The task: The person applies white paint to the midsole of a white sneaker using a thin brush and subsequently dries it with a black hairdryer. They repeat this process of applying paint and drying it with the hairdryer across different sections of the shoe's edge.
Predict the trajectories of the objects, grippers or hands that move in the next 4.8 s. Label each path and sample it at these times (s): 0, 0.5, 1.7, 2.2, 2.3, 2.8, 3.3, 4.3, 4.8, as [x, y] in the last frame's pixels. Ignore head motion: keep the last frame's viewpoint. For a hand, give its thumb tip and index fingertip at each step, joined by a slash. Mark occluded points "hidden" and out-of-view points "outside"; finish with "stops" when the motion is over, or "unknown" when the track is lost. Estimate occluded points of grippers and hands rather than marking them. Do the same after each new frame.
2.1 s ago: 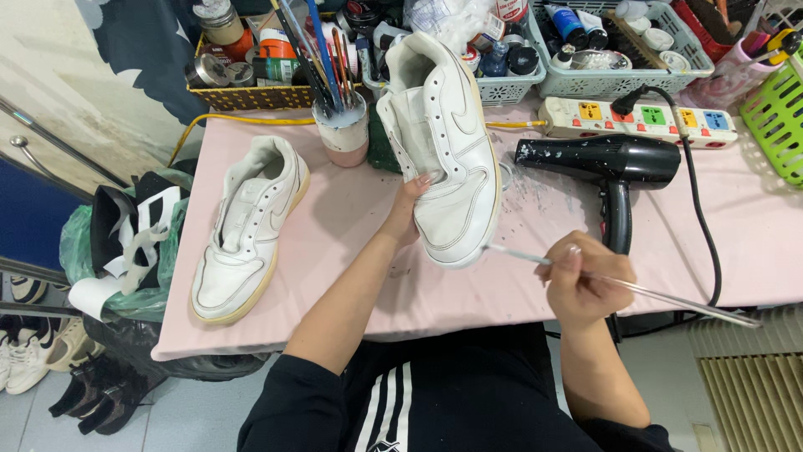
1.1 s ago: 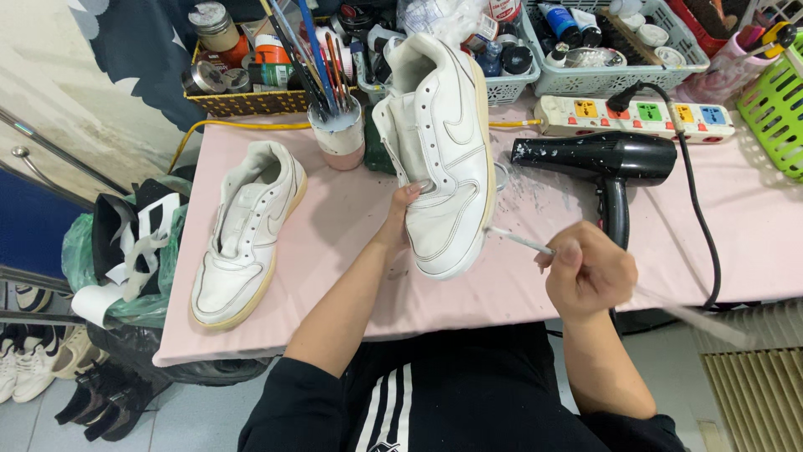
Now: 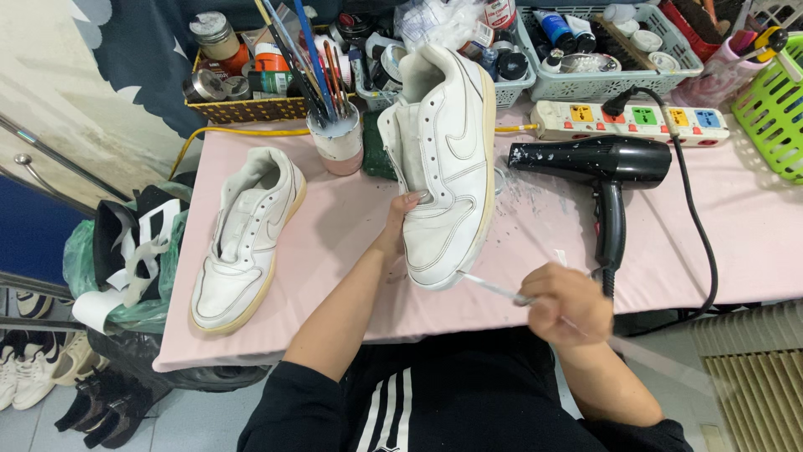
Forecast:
thin paintbrush: [590, 329] [604, 284] [552, 155] [519, 136] hidden hidden hidden hidden hidden
black hairdryer: [606, 166] [606, 166] [606, 166] [606, 166] [606, 166] [619, 168] [699, 231] [680, 280] [641, 333]
left hand: [412, 198]/[442, 199] [412, 199]/[453, 193] [406, 173]/[435, 168] [410, 167]/[437, 163] stops
right hand: [549, 286]/[562, 283] [569, 243]/[565, 254] [510, 164]/[522, 172] [581, 178]/[604, 181] [600, 204]/[641, 199] [603, 221]/[625, 222] [661, 274]/[693, 264] [681, 309]/[693, 282] [661, 319]/[666, 301]

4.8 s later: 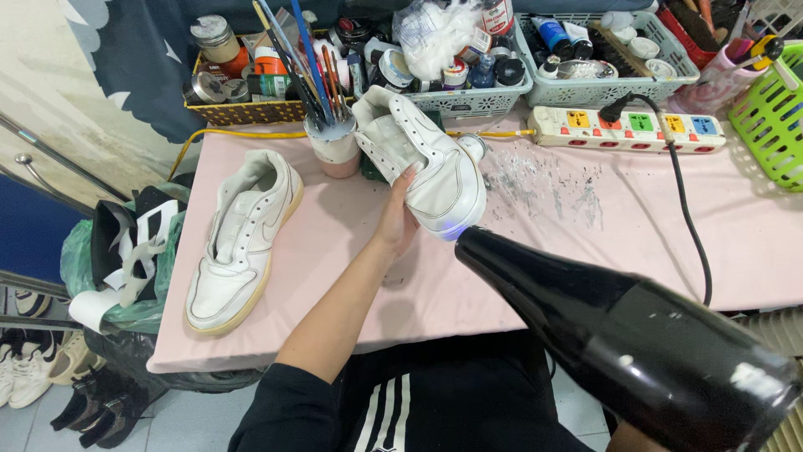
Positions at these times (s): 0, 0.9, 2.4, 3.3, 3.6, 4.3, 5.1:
black hairdryer: [634, 339] [673, 311] [678, 291] [689, 245] [702, 253] [705, 249] [712, 251]
left hand: [408, 169]/[431, 163] [404, 174]/[434, 168] [400, 180]/[436, 173] [401, 189]/[444, 183] [393, 184]/[444, 176] [395, 174]/[426, 165] [395, 178]/[431, 172]
right hand: [655, 325]/[660, 306] [686, 314]/[699, 288] [677, 304]/[724, 278] [669, 278]/[709, 276] [675, 286]/[704, 286] [679, 280]/[734, 274] [696, 273]/[744, 273]

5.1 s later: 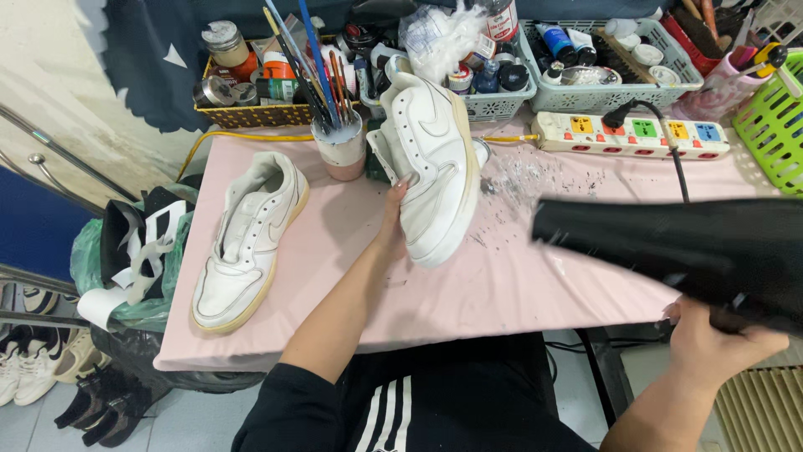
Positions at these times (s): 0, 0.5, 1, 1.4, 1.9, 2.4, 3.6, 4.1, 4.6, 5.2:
white sneaker: [432, 169] [431, 175] [432, 176] [425, 173] [403, 173] [402, 203] stops
thin paintbrush: hidden hidden hidden hidden hidden hidden [522, 113] [553, 136] [537, 149] [557, 146]
black hairdryer: [715, 257] [676, 204] [686, 246] [694, 271] [654, 174] [621, 182] [629, 187] stops
small jar of white paint: [481, 153] [481, 153] [481, 153] [481, 153] [481, 153] [481, 153] [476, 134] [507, 172] [500, 179] [493, 180]
left hand: [400, 183]/[436, 178] [400, 189]/[436, 182] [400, 190]/[435, 184] [395, 185]/[429, 180] [388, 184]/[405, 182] [406, 207]/[395, 196] [474, 159]/[460, 130] [506, 196]/[502, 147] [495, 214]/[480, 139] [478, 203]/[466, 135]
right hand: [699, 280]/[747, 280] [642, 251]/[660, 257] [661, 282]/[682, 280] [677, 279]/[697, 284] [637, 231]/[659, 228] [620, 197]/[639, 186] [525, 119]/[526, 114] [554, 141]/[552, 126] [517, 146]/[521, 141] [542, 125]/[537, 152]

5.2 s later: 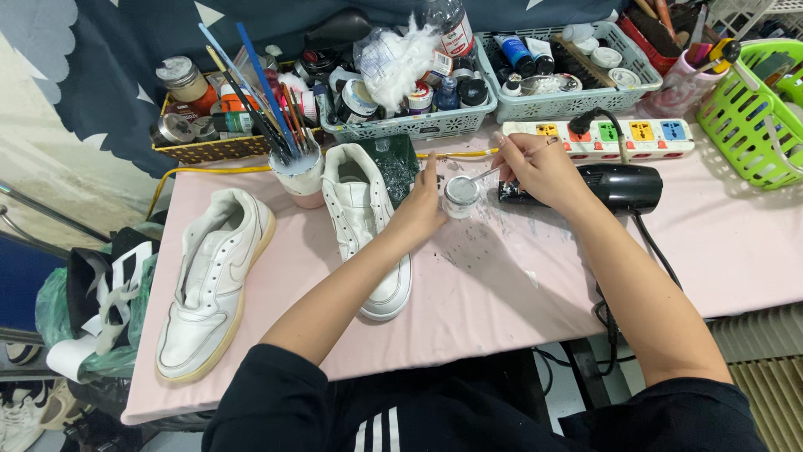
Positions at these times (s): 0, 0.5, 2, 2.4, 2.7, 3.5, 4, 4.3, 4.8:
white sneaker: [368, 231] [364, 231] [393, 208] [398, 207] [398, 209] [408, 192] [410, 193] stops
thin paintbrush: [514, 159] [536, 154] [485, 299] [474, 322] [465, 325] [550, 316] [549, 291] [497, 321] [488, 333]
left hand: [448, 218]/[428, 151] [386, 210]/[359, 201] [373, 201]/[371, 207] [376, 200]/[374, 203] [377, 201]/[375, 203] [394, 162]/[383, 174] stops
right hand: [497, 140]/[497, 166] [541, 115]/[524, 156] [442, 300]/[449, 295] [427, 313]/[435, 305] [424, 313]/[430, 306] [496, 295]/[513, 293] [491, 273]/[503, 273] [450, 300]/[462, 298] [448, 307]/[456, 306]

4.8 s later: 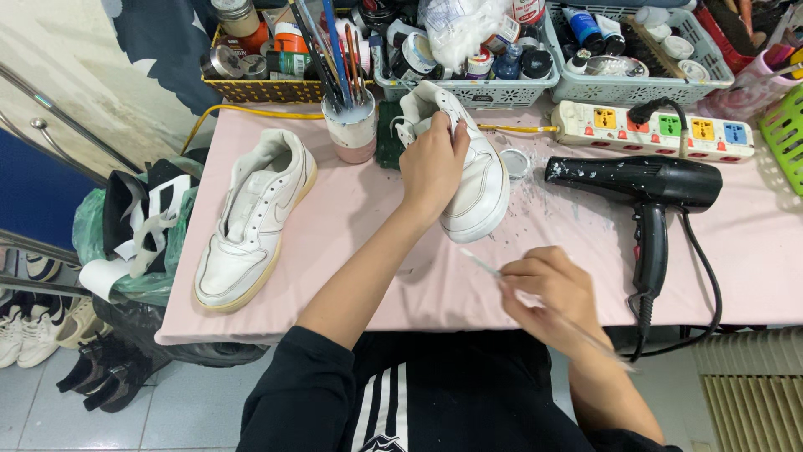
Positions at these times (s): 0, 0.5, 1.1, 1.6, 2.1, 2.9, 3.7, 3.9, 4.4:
white sneaker: [467, 163] [469, 163] [467, 164] [450, 169] [446, 168] [449, 166] [447, 170] [445, 170] [461, 146]
thin paintbrush: [545, 309] [530, 314] [559, 298] [580, 281] [591, 283] [575, 283] [549, 288] [590, 278] [635, 314]
left hand: [464, 125]/[450, 136] [466, 124]/[450, 134] [464, 127]/[449, 136] [444, 135]/[429, 150] [438, 132]/[426, 146] [438, 139]/[433, 151] [435, 149]/[430, 162] [433, 148]/[429, 162] [465, 116]/[450, 126]
right hand: [503, 278]/[516, 277] [491, 278]/[507, 278] [510, 273]/[528, 271] [520, 268]/[536, 265] [522, 261]/[539, 259] [514, 271]/[530, 267] [496, 281]/[509, 275] [523, 262]/[540, 258] [576, 274]/[602, 280]

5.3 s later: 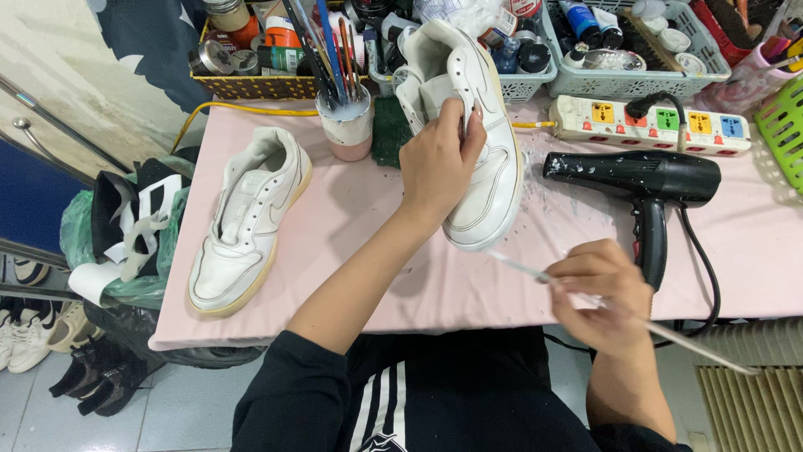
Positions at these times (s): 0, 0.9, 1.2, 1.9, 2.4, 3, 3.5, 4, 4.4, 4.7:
white sneaker: [476, 138] [467, 140] [458, 150] [449, 160] [456, 163] [451, 160] [454, 164] [454, 167] stops
thin paintbrush: [617, 310] [634, 279] [601, 279] [585, 259] [593, 232] [566, 328] [558, 291] [587, 267] [572, 326] [611, 252]
left hand: [480, 116]/[463, 125] [459, 131]/[448, 141] [443, 139]/[436, 149] [428, 157]/[424, 169] [432, 170]/[427, 180] [426, 167]/[423, 177] [427, 175]/[421, 184] stops
right hand: [550, 274]/[573, 276] [554, 253]/[575, 252] [533, 263]/[554, 257] [528, 241]/[548, 239] [535, 229]/[551, 235] [510, 286]/[522, 302] [523, 240]/[539, 256] [535, 229]/[538, 241] [519, 275]/[532, 285] [555, 216]/[571, 225]

